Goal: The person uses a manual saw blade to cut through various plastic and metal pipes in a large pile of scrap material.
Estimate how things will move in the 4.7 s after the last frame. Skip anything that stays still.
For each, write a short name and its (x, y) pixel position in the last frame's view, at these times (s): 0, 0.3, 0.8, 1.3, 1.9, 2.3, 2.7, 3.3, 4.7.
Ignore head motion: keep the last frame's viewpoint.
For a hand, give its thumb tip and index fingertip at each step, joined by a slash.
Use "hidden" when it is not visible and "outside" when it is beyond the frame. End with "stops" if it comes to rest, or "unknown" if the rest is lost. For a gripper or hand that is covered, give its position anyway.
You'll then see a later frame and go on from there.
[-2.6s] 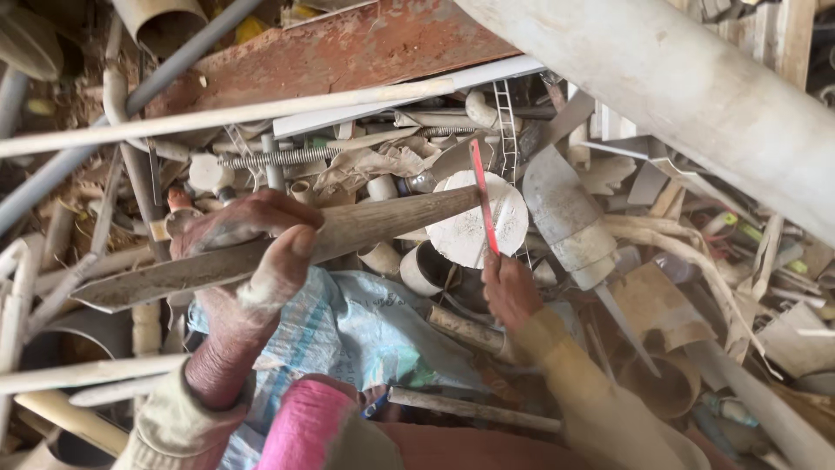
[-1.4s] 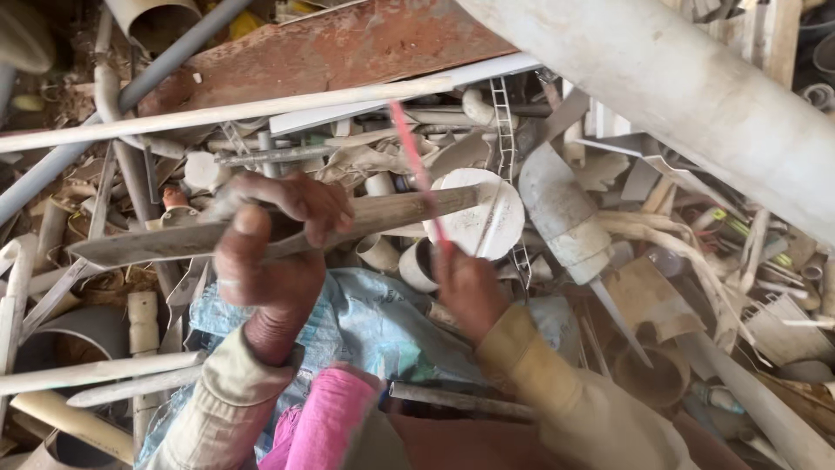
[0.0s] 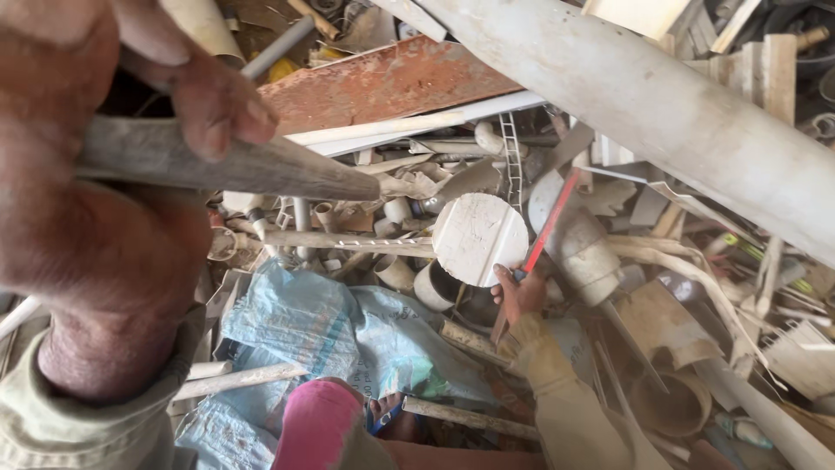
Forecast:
grey split plastic pipe: (196, 157) (169, 184) (134, 154) (390, 163) (342, 181) (344, 170) (331, 175) (328, 153) (365, 171)
red hand saw blade: (541, 242) (548, 236) (528, 229) (472, 258) (471, 254) (478, 233) (467, 275) (436, 207) (471, 243)
left hand: (55, 112)/(153, 12) outside/(121, 128) (323, 153)/(361, 165) (398, 146)/(427, 151) (392, 167)/(397, 161) (387, 120)/(387, 133) (402, 152)/(397, 142) (354, 115)/(376, 134) (416, 168)/(430, 163)
right hand: (497, 266)/(512, 267) (493, 263)/(506, 262) (496, 255)/(509, 255) (444, 300)/(442, 310) (458, 285)/(466, 309) (470, 289)/(460, 303) (450, 276)/(446, 306) (436, 282)/(430, 304) (479, 256)/(460, 296)

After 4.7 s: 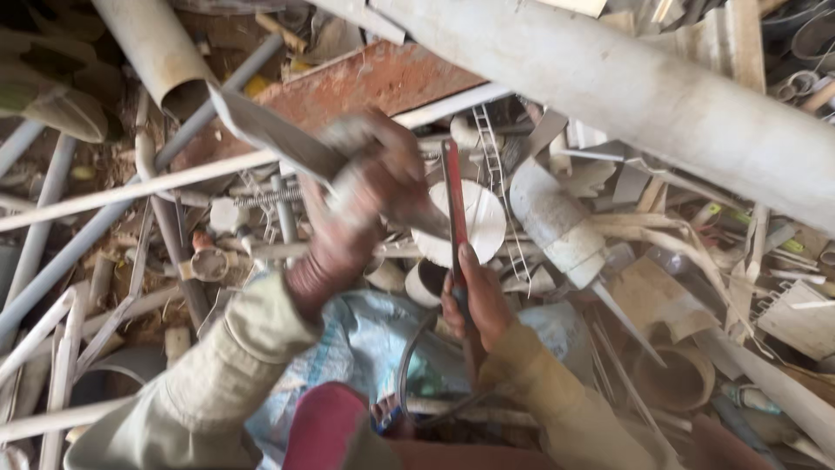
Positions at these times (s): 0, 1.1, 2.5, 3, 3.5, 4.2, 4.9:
grey split plastic pipe: (333, 167) (424, 152) (452, 167) (542, 209) (534, 165) (507, 135) (462, 130)
red hand saw blade: (459, 235) (468, 243) (483, 250) (518, 197) (514, 256) (522, 238) (502, 241)
left hand: (382, 161)/(401, 156) (485, 137)/(478, 150) (468, 37)/(507, 48) (594, 170)/(615, 125) (588, 150)/(610, 79) (580, 98)/(581, 94) (526, 90)/(523, 87)
right hand: (468, 248)/(452, 289) (479, 230)/(455, 266) (470, 266)/(462, 265) (482, 253)/(476, 246) (490, 288)/(470, 283) (496, 256)/(500, 221) (497, 277)/(481, 251)

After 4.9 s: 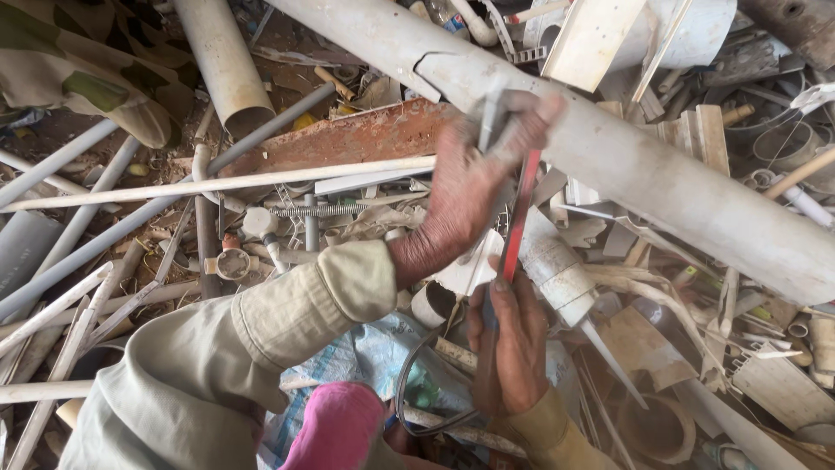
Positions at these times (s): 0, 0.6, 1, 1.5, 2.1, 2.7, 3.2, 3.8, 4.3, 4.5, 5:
grey split plastic pipe: (493, 150) (572, 259) (564, 134) (548, 182) (479, 158) (441, 152) (416, 133) (431, 136) (396, 141) (413, 138) (439, 147)
red hand saw blade: (510, 255) (556, 203) (584, 236) (541, 259) (495, 241) (482, 270) (471, 237) (468, 189) (469, 239) (466, 232) (460, 203)
left hand: (548, 120)/(540, 127) (601, 292)/(628, 226) (621, 156)/(599, 113) (612, 184)/(613, 123) (556, 117)/(537, 103) (461, 64)/(461, 114) (409, 62)/(421, 109) (436, 64)/(402, 63) (392, 58)/(400, 81) (412, 57)/(422, 100) (449, 61)/(451, 107)
right hand: (504, 283)/(490, 263) (524, 271)/(501, 280) (564, 262)/(545, 252) (531, 284)/(507, 266) (492, 274)/(468, 267) (470, 274)/(457, 298) (462, 278)/(448, 285) (452, 264)/(442, 266) (460, 277)/(447, 284) (459, 277)/(444, 284) (447, 273)/(437, 281)

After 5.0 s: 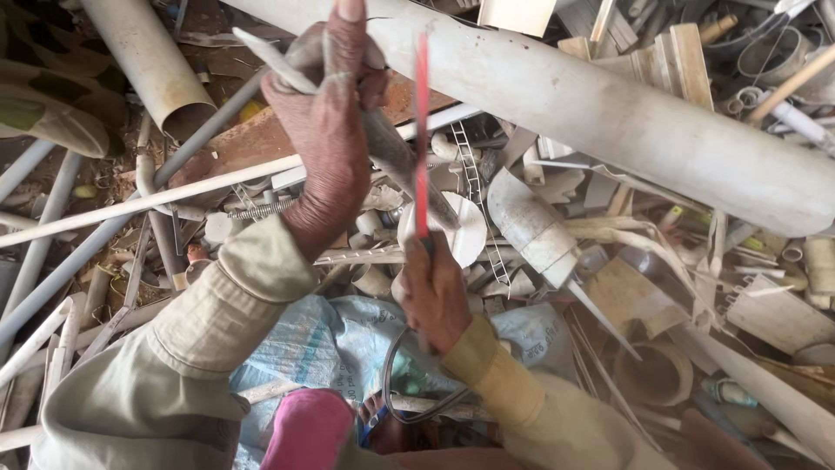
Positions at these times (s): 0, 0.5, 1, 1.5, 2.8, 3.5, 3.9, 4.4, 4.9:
grey split plastic pipe: (363, 124) (369, 107) (350, 109) (332, 109) (336, 131) (346, 138) (342, 134) (367, 132) (354, 157)
red hand saw blade: (421, 176) (415, 160) (411, 162) (442, 208) (440, 223) (392, 204) (400, 197) (412, 166) (426, 197)
left hand: (345, 21)/(370, 74) (341, 11)/(365, 46) outside/(348, 56) (309, 31)/(325, 46) (300, 43)/(312, 31) (315, 53)/(318, 44) (317, 48)/(314, 30) (365, 67)/(367, 43) (351, 106)/(365, 96)
right hand: (417, 253)/(411, 262) (410, 254)/(405, 262) (406, 242)/(402, 246) (430, 248)/(425, 258) (432, 254)/(430, 250) (398, 261)/(399, 250) (400, 268)/(403, 250) (413, 256)/(398, 269) (427, 250)/(409, 277)

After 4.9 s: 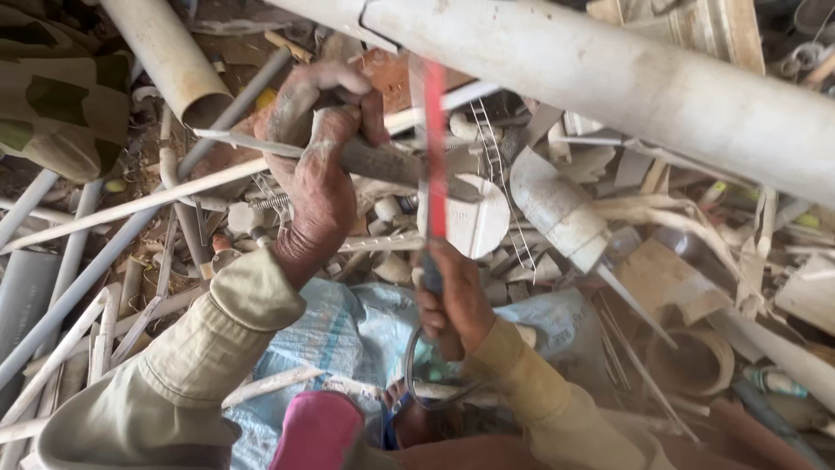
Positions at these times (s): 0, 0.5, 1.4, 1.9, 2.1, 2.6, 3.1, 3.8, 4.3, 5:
grey split plastic pipe: (350, 157) (347, 165) (364, 163) (361, 152) (362, 158) (410, 128) (408, 179) (364, 190) (302, 160) (270, 172)
red hand saw blade: (434, 189) (456, 219) (424, 180) (408, 171) (448, 201) (453, 198) (444, 188) (418, 190) (400, 201) (425, 244)
left hand: (342, 103)/(356, 91) (340, 111)/(364, 105) (354, 107)/(375, 113) (347, 105)/(359, 90) (345, 115)/(356, 95) (446, 116)/(412, 86) (416, 135)/(419, 138) (391, 131)/(373, 108) (257, 85)/(299, 115) (175, 95)/(218, 117)
right hand: (438, 245)/(421, 273) (455, 237)/(432, 267) (425, 221)/(398, 264) (414, 234)/(389, 275) (445, 215)/(424, 251) (432, 243)/(427, 258) (415, 281)/(416, 276) (411, 272)/(401, 284) (407, 275)/(401, 282) (420, 272)/(412, 292)

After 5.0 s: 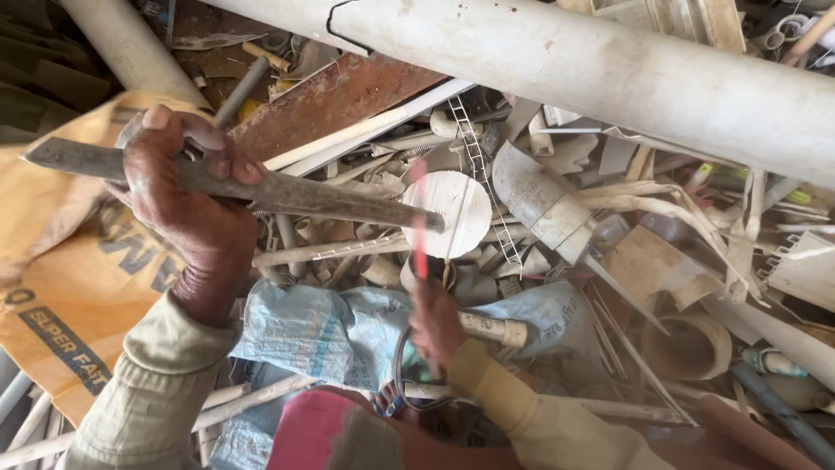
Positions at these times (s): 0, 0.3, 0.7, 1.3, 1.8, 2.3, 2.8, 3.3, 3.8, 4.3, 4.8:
grey split plastic pipe: (248, 187) (246, 194) (244, 184) (261, 173) (269, 183) (277, 186) (279, 182) (289, 184) (296, 203) (291, 168) (284, 168)
red hand saw blade: (419, 248) (416, 246) (408, 228) (407, 223) (371, 194) (370, 178) (399, 208) (449, 248) (445, 249) (407, 208) (348, 186)
left hand: (146, 116)/(192, 135) (149, 153)/(168, 118) (152, 140)/(176, 110) (177, 125)/(192, 93) (175, 139)/(232, 130) (231, 143)/(240, 116) (170, 142)/(202, 105) (187, 154)/(235, 130) (220, 166)/(220, 119) (201, 118)/(193, 56) (191, 107)/(221, 100)
right hand: (415, 277)/(408, 297) (409, 281)/(402, 287) (413, 272)/(415, 271) (415, 272)/(406, 272) (398, 281)/(395, 288) (394, 271)/(391, 280) (404, 300)/(402, 269) (441, 271)/(427, 290) (438, 276)/(426, 285) (411, 275)/(396, 278) (379, 262)/(377, 272)

